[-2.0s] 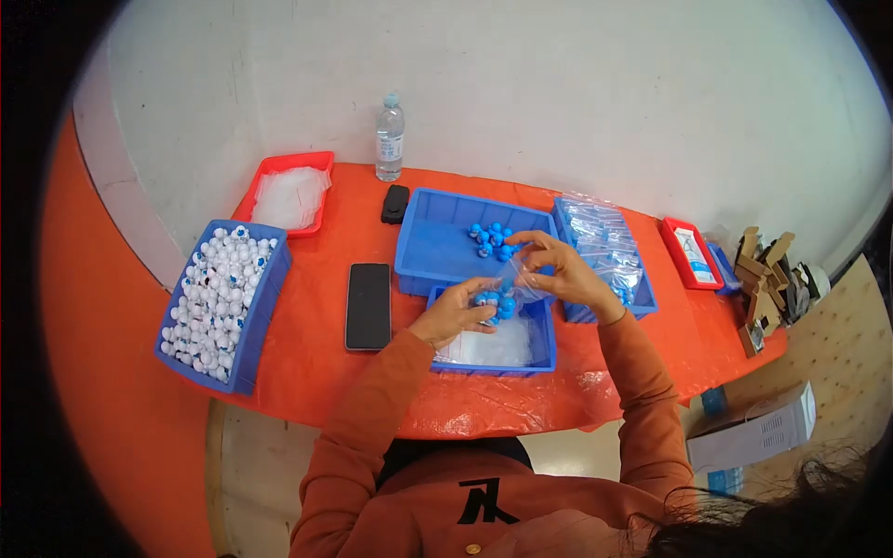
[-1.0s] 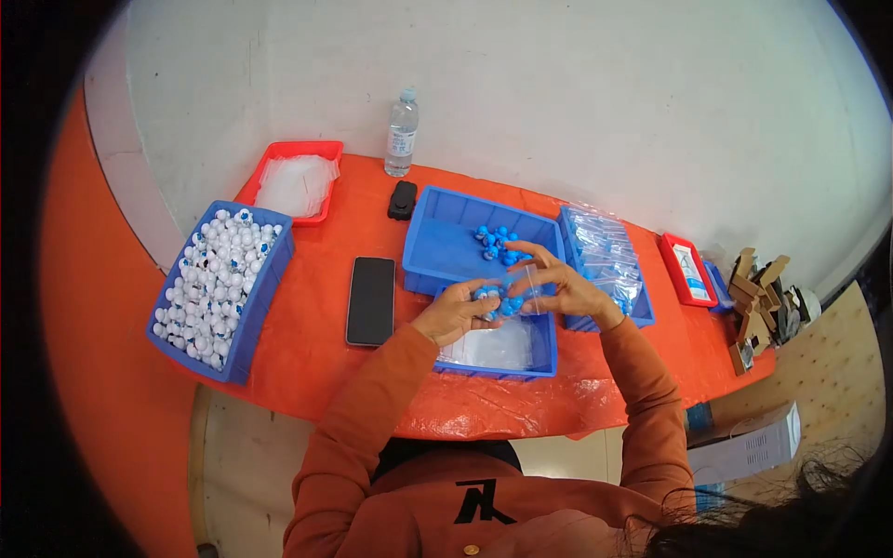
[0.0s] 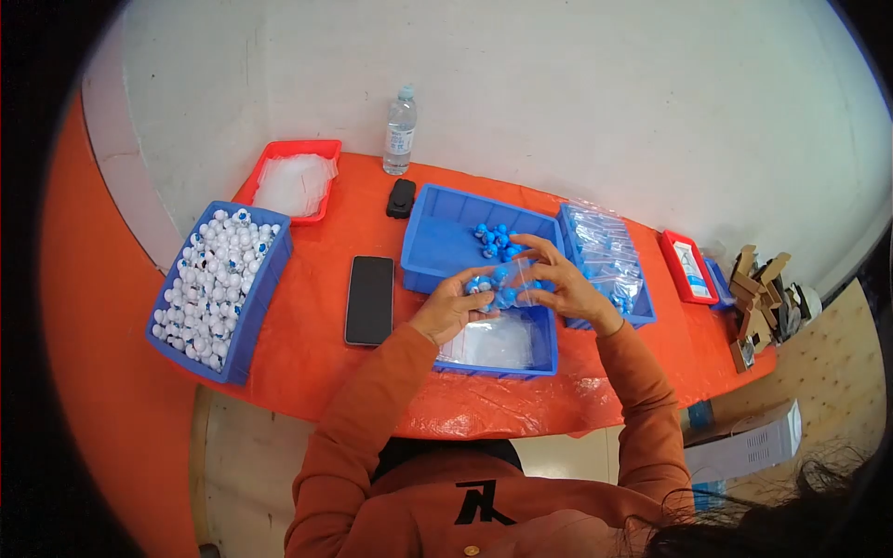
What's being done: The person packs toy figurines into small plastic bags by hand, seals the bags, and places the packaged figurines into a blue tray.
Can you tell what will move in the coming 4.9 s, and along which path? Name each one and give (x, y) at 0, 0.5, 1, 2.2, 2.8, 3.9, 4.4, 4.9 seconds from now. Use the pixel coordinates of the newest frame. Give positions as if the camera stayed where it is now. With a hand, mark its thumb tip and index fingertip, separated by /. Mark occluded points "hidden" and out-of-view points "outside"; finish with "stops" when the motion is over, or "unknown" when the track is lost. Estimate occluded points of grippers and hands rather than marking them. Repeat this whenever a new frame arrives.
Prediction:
clear zip bag filled with blue figurines: (504, 286) (502, 284) (502, 288) (506, 267) (484, 270) (463, 251) (458, 253) (448, 244)
left hand: (491, 296)/(491, 271) (495, 299)/(496, 266) (490, 287)/(493, 273) (478, 275)/(493, 260) (466, 269)/(474, 260) (462, 273)/(465, 260) (460, 273)/(461, 254) (454, 268)/(450, 239)
right hand: (519, 302)/(510, 288) (520, 297)/(515, 282) (521, 289)/(512, 279) (530, 254)/(529, 253) (505, 257)/(506, 254) (482, 284)/(477, 264) (478, 277)/(476, 261) (470, 280)/(474, 261)

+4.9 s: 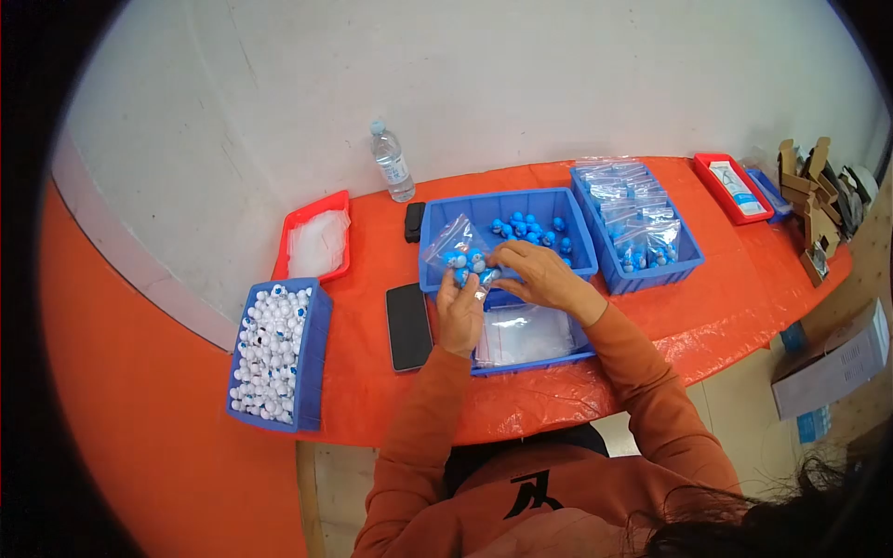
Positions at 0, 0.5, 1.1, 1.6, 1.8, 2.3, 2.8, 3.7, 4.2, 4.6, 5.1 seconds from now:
clear zip bag filled with blue figurines: (463, 257) (470, 258) (495, 281) (504, 280) (496, 272) (496, 275) (496, 268) (492, 271) (491, 276) (494, 272) (499, 272)
left hand: (475, 278)/(466, 251) (483, 283)/(473, 258) (511, 304)/(507, 280) (496, 289)/(506, 274) (483, 277)/(499, 267) (511, 304)/(509, 279) (508, 298)/(504, 277) (512, 305)/(504, 284) (514, 311)/(508, 289) (512, 305)/(505, 278) (504, 296)/(504, 270)
right hand: (496, 283)/(493, 265) (496, 291)/(509, 287) (503, 266)/(499, 252) (499, 271)/(498, 252) (509, 251)/(505, 241) stops

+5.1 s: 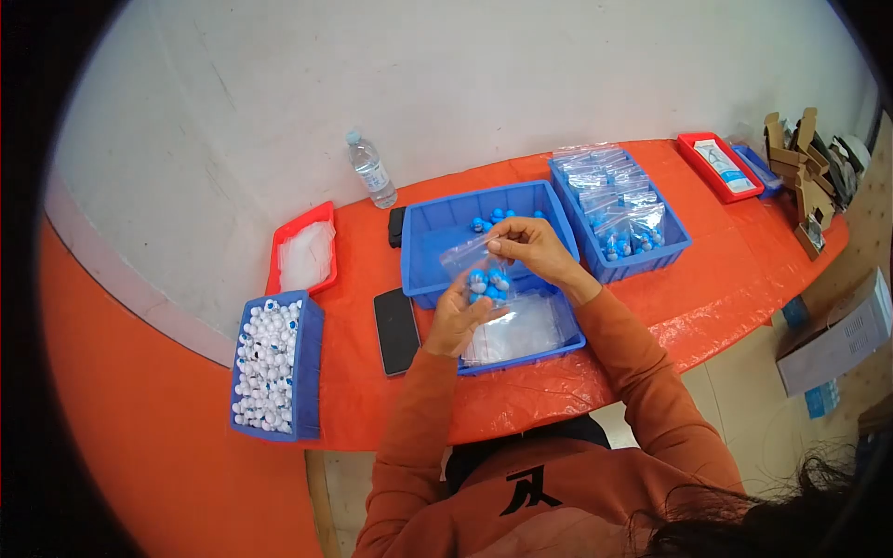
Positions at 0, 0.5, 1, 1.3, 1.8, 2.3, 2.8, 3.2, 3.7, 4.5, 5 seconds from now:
clear zip bag filled with blue figurines: (481, 272) (449, 264) (444, 261) (443, 264) (448, 262) (477, 278) (474, 285) (487, 294) (494, 274) stops
left hand: (488, 295)/(487, 269) (466, 281)/(451, 249) (472, 293)/(448, 248) (471, 292)/(448, 250) (470, 293)/(464, 267) (485, 308)/(485, 288) (493, 303)/(486, 282) (481, 295)/(487, 271) (480, 293)/(491, 267) (510, 305)/(505, 281) (479, 287)/(483, 273)
right hand: (492, 251)/(487, 245) (480, 282)/(480, 264) (480, 277)/(481, 263) (479, 292)/(483, 283) (484, 289)/(491, 290) (483, 260)/(480, 260) (482, 271)/(481, 268) (491, 272)/(491, 267) (499, 244)/(499, 243) (498, 250)/(497, 248) (497, 251)/(495, 250)

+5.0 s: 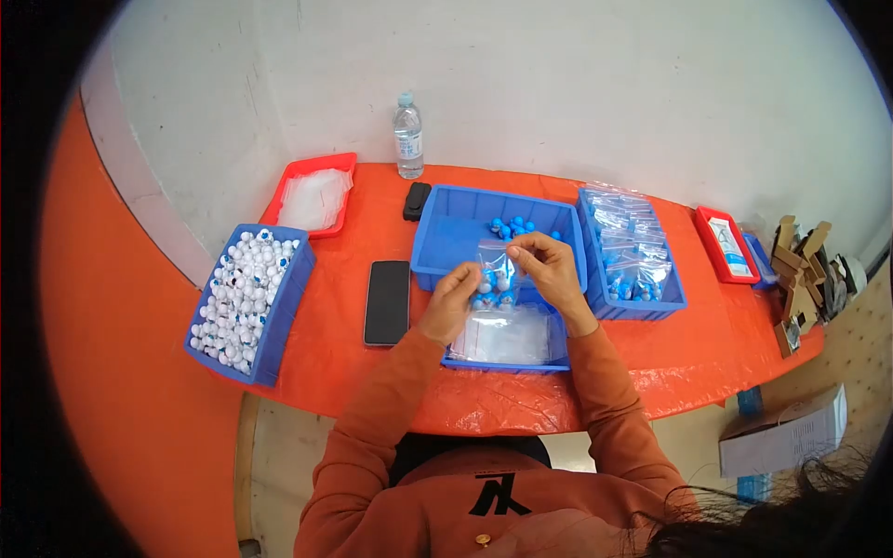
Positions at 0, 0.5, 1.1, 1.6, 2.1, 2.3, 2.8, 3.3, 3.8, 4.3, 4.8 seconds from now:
clear zip bag filled with blue figurines: (497, 276) (507, 272) (497, 276) (492, 275) (496, 265) (495, 272) (485, 292) (511, 274) (625, 267) (619, 271) (633, 278)
left hand: (480, 281)/(486, 269) (500, 297)/(502, 286) (500, 308)/(496, 286) (493, 299)/(490, 277) (486, 286)/(488, 264) (474, 273)/(482, 258) (480, 281)/(479, 271) (468, 279)/(464, 276) (464, 275)/(462, 272) stops
right hand: (510, 252)/(508, 250) (518, 245)/(517, 244) (496, 277)/(493, 265) (491, 280)/(486, 266) (513, 247)/(508, 241) (512, 248)/(509, 244) (498, 270)/(503, 268) (521, 255)/(523, 254) (662, 238)/(659, 239) (646, 250)/(643, 254) (519, 322)/(516, 320)

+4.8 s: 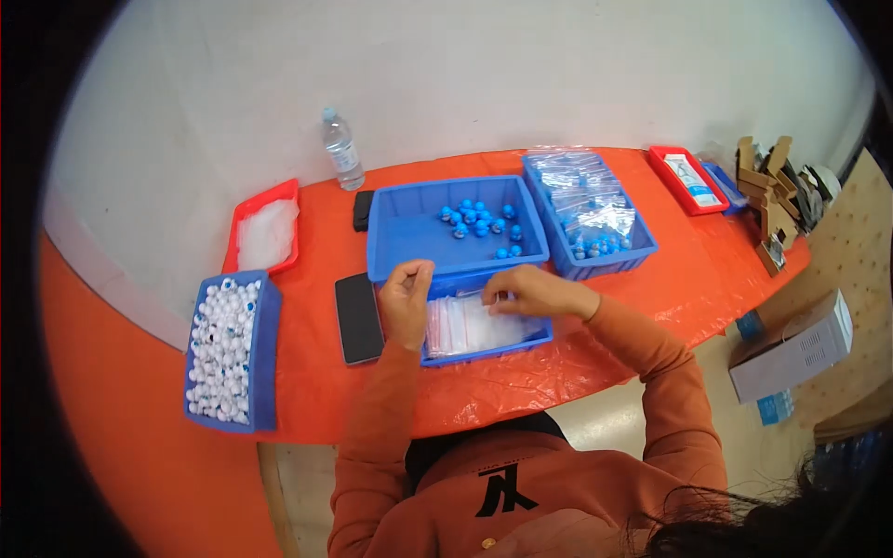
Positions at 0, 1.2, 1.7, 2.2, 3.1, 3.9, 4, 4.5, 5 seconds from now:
clear zip bag with red seal line: (479, 321) (474, 275) (446, 278) (441, 276) (452, 289) (484, 280) (489, 276) (497, 303) (487, 316)
left hand: (426, 271)/(426, 267) (459, 280)/(458, 279) (470, 286)/(456, 275) (456, 283)/(455, 286) (448, 293)/(442, 297) (475, 298)/(468, 292) (477, 300)/(473, 296) (483, 317)/(479, 281) (498, 336)/(504, 291)
right hand: (495, 306)/(492, 305) (487, 268)/(485, 264) (472, 286)/(478, 286) (467, 290)/(471, 292) (479, 292)/(475, 289) (506, 278)/(495, 284) (508, 280)/(498, 289) (508, 298)/(502, 302) (506, 320)/(499, 314)

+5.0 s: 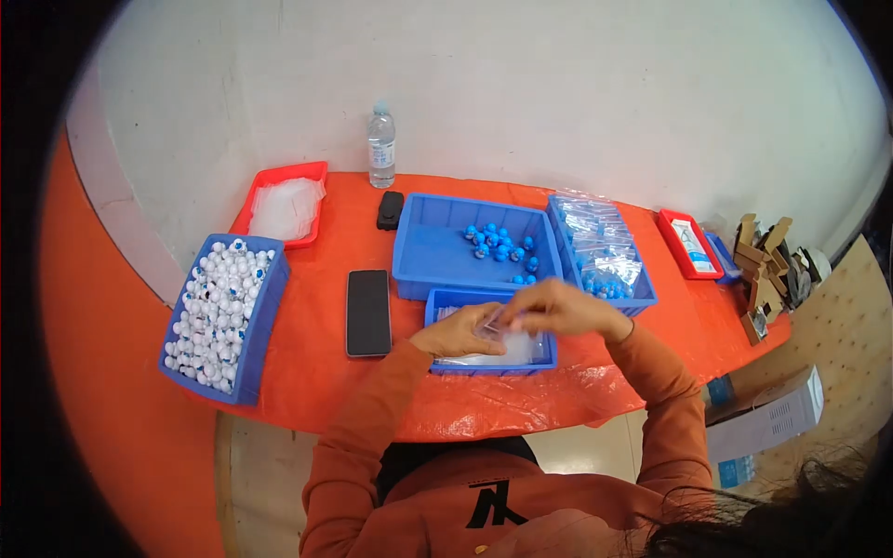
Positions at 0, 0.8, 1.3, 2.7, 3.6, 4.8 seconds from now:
clear zip bag with red seal line: (497, 331) (481, 308) (486, 317) (483, 314) (480, 311) (475, 311)
small blue toy figurine: (532, 264) (524, 246) (496, 296) (482, 337) (482, 334) (476, 333)
small blue toy figurine: (525, 279) (525, 279) (525, 279) (525, 279) (515, 273) (494, 262)
left hand: (503, 353)/(513, 311) (499, 321)/(500, 292) (498, 316)/(504, 301) (498, 312)/(502, 294) (493, 305)/(501, 288) (488, 310)/(493, 290)
right hand: (518, 336)/(512, 330) (516, 253)/(516, 247) (502, 294)/(495, 286) (503, 267)/(503, 263) (514, 284)/(497, 279) (501, 273)/(491, 258)

